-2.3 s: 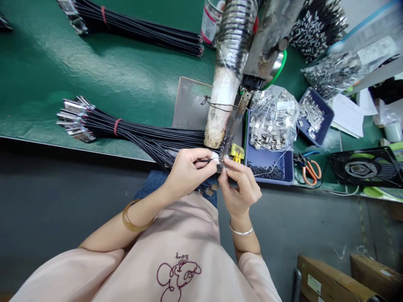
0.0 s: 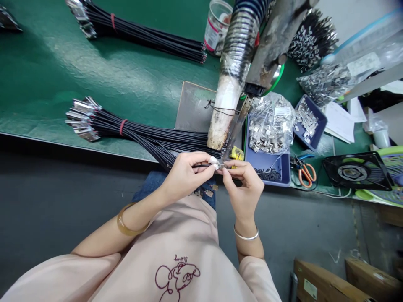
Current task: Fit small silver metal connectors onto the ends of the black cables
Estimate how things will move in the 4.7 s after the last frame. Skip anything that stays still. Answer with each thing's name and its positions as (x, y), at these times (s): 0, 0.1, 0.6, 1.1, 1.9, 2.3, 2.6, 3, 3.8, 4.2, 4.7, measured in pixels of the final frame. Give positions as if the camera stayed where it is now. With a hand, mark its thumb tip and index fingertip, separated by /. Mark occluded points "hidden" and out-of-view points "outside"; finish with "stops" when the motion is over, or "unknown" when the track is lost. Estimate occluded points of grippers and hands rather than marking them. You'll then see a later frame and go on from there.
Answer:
black cable: (200, 164) (200, 164) (201, 165) (202, 172) (197, 171) (199, 170) (200, 171) (200, 173) (197, 174) stops
small silver connector plug: (220, 166) (220, 165) (221, 167) (218, 171) (221, 171) (219, 168) (218, 170) (218, 171) stops
small silver connector shell: hidden hidden hidden hidden (256, 160) (224, 165) (222, 166) (221, 170) stops
left hand: (216, 168)/(217, 169) (215, 166)/(218, 168) (216, 167)/(218, 168) (212, 173)/(211, 180) (213, 173)/(211, 177) (210, 170)/(208, 175) (210, 172)/(207, 176) (209, 173)/(206, 177) (211, 176)/(208, 181) (213, 176)/(211, 181) (211, 172)/(207, 181)
right hand: (225, 171)/(224, 174) (225, 169)/(223, 174) (223, 172)/(222, 176) (219, 175)/(219, 179) (255, 161)/(256, 164) (227, 169)/(223, 173) (225, 169)/(221, 175) (220, 170)/(220, 183) (224, 171)/(223, 180) (227, 170)/(222, 182) (229, 178)/(227, 170)

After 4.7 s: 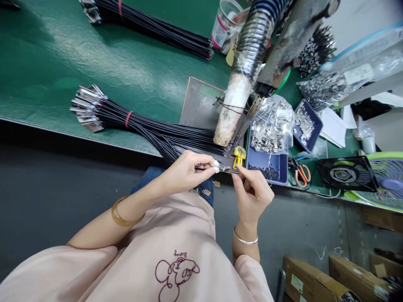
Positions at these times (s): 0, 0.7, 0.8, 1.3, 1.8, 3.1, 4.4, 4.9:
black cable: (201, 167) (204, 164) (205, 163) (207, 160) (207, 161) hidden hidden hidden
small silver connector plug: (225, 169) (226, 166) (227, 165) (227, 161) (225, 163) hidden hidden hidden
small silver connector shell: (227, 169) (227, 166) (227, 165) (227, 161) (226, 163) hidden hidden hidden
small silver connector plug: hidden hidden hidden hidden hidden hidden (267, 158) (243, 169)
left hand: (217, 168)/(212, 177) (218, 166)/(214, 173) (219, 165)/(214, 172) (223, 161)/(220, 167) (222, 162)/(217, 169) (211, 180)/(210, 180) (221, 172)/(216, 169) (221, 172)/(218, 169)
right hand: (233, 175)/(232, 166) (268, 187)/(274, 180) (255, 179)/(260, 175) (232, 166)/(232, 165) (230, 168)/(230, 164) (263, 164)/(259, 163) (267, 159)/(267, 164) (247, 177)/(246, 177)

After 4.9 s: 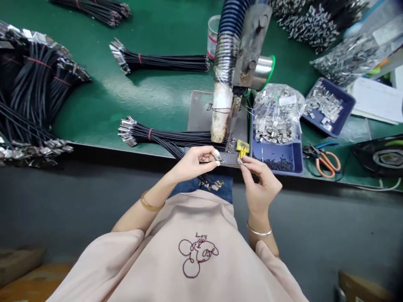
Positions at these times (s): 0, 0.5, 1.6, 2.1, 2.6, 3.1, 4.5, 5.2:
small silver connector plug: (240, 160) (229, 159) (226, 158) (226, 155) stops
left hand: (221, 165)/(219, 163) (220, 166)/(218, 169) (221, 164)/(221, 165) (221, 157)/(221, 162) (222, 155)/(223, 158) (222, 157)/(223, 161) (221, 159)/(224, 160) (221, 156)/(225, 156)
right hand: (244, 167)/(243, 167) (234, 164)/(233, 166) (235, 165)/(235, 165) (230, 163)/(229, 165) (229, 161)/(226, 162) (229, 163)/(227, 163) (230, 161)/(228, 164) (229, 158)/(226, 161)

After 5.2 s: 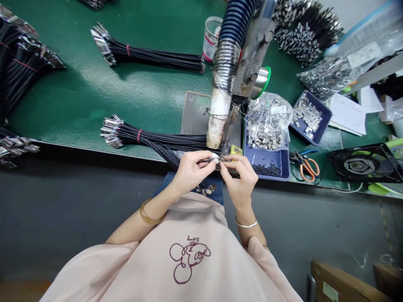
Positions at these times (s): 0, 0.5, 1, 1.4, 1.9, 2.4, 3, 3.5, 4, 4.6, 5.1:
black cable: (202, 161) (202, 164) (202, 164) (204, 162) (203, 164) (202, 170) (200, 167) (203, 166) (203, 166) (198, 167) (199, 167)
small silver connector plug: (220, 160) (222, 163) (223, 163) (223, 160) (222, 162) (218, 168) (221, 172) (218, 164) (218, 165) (217, 169) (220, 169)
small silver connector shell: hidden hidden hidden hidden hidden hidden (248, 148) (222, 160) (222, 161) (219, 169) (220, 169)
left hand: (215, 162)/(219, 162) (215, 165)/(218, 164) (212, 165)/(216, 167) (214, 162)/(219, 164) (214, 164)/(218, 165) (212, 171)/(215, 174) (216, 174)/(213, 177) (212, 168)/(210, 169) (213, 169)/(210, 170) (212, 169)/(207, 177) (214, 170)/(210, 176)
right hand: (223, 164)/(221, 167) (233, 167)/(231, 167) (239, 170)/(240, 164) (224, 165)/(222, 167) (226, 168)/(224, 170) (222, 171)/(221, 175) (248, 149)/(247, 150) (225, 166)/(225, 167) (221, 166)/(221, 166) (223, 172)/(221, 168) (237, 171)/(234, 165)

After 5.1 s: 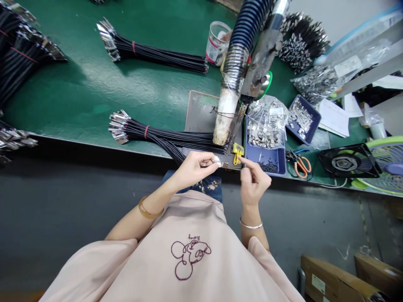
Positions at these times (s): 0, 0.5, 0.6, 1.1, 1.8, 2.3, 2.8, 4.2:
black cable: (205, 163) (209, 159) (209, 159) (208, 158) (209, 156) (208, 158) (196, 160) hidden
left hand: (220, 165)/(216, 171) (223, 161)/(221, 166) (223, 161)/(221, 166) (221, 159)/(220, 159) (222, 158)/(221, 158) (221, 161)/(219, 161) (210, 158)/(211, 160) (220, 165)/(220, 168)
right hand: (242, 166)/(239, 161) (229, 165)/(229, 168) (230, 164)/(229, 167) (230, 165)/(232, 169) (229, 161)/(229, 165) (230, 163)/(230, 166) (263, 157)/(265, 159) (228, 167)/(225, 168)

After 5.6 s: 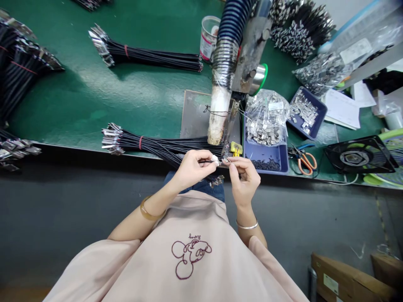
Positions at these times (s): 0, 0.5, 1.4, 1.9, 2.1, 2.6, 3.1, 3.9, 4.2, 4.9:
left hand: (217, 164)/(216, 168) (217, 167)/(215, 174) (219, 159)/(219, 162) (219, 156)/(221, 158) (219, 158)/(220, 160) (219, 157)/(220, 160) (219, 158)/(219, 162) stops

